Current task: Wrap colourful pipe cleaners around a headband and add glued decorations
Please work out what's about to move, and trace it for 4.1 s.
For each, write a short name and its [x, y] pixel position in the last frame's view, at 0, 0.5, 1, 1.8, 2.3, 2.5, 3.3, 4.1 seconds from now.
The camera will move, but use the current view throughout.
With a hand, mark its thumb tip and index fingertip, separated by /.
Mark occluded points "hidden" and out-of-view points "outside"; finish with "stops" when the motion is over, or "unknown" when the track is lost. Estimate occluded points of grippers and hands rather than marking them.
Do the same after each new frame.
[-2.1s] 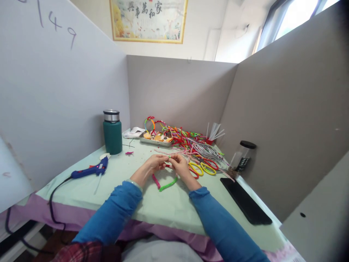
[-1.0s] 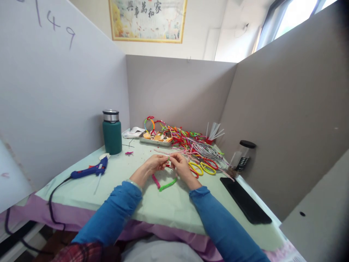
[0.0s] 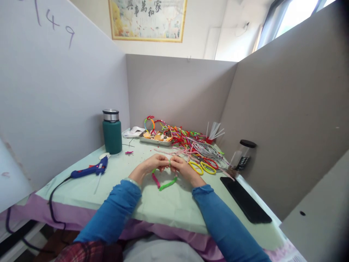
small green pipe cleaner coil: [170, 162] [168, 159] [168, 158] [169, 157] [169, 157] [170, 159] [168, 161] [158, 157]
left hand: [172, 163]/[167, 167] [169, 158]/[168, 159] [169, 158]/[168, 158] [169, 156]/[169, 160] [170, 159]/[169, 161] [170, 160]/[170, 159] [169, 159]/[166, 162] [158, 158]/[157, 160]
right hand: [170, 162]/[171, 166] [170, 158]/[171, 159] [170, 159]/[169, 159] [171, 158]/[170, 157] [172, 159]/[170, 161] [172, 159]/[171, 162] [171, 159]/[170, 162] [180, 166]/[180, 167]

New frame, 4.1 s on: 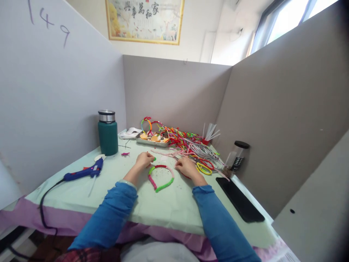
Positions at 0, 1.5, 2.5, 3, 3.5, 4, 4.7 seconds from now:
left hand: [155, 160]/[153, 161] [160, 165]/[159, 165] [157, 166]/[159, 166] stops
right hand: [177, 167]/[176, 168] [183, 163]/[183, 164] [186, 164]/[183, 162] [186, 164]/[183, 164] unknown

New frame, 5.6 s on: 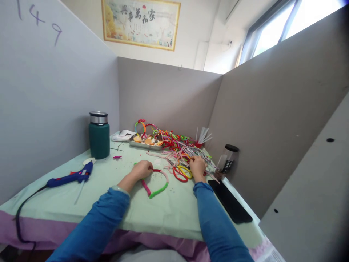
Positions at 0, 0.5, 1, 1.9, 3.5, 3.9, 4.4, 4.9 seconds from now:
orange pipe cleaner: [187, 156] [183, 155] [169, 145] [154, 164] [152, 167] [154, 171] [155, 174] [153, 174]
red and yellow scissors: [182, 171] [182, 171] [182, 171] [182, 171] hidden [168, 170] stops
right hand: [194, 160]/[191, 159] [189, 160]/[188, 159] [181, 155]/[179, 155] [162, 167]/[160, 169] unknown

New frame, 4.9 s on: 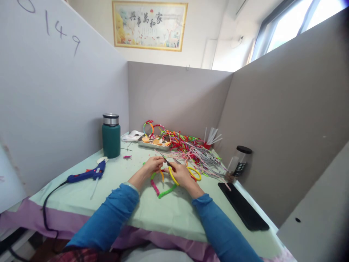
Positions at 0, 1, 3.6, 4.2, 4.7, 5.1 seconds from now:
orange pipe cleaner: [162, 174] [163, 168] [160, 175] [170, 159] stops
red and yellow scissors: [175, 171] [176, 170] [197, 172] stops
right hand: [165, 170]/[167, 168] [173, 164]/[166, 169] [154, 155]/[150, 154] [176, 159]/[175, 160] [179, 159]/[176, 159] [175, 161]/[173, 162]

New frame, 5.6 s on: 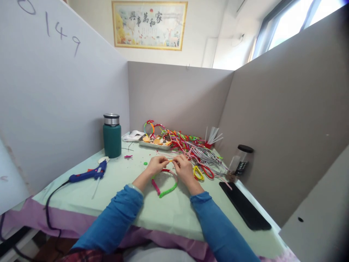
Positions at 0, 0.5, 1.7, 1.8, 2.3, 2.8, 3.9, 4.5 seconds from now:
orange pipe cleaner: [170, 160] [170, 162] [170, 160] [170, 161] [169, 162] [169, 163] [164, 169] [169, 167]

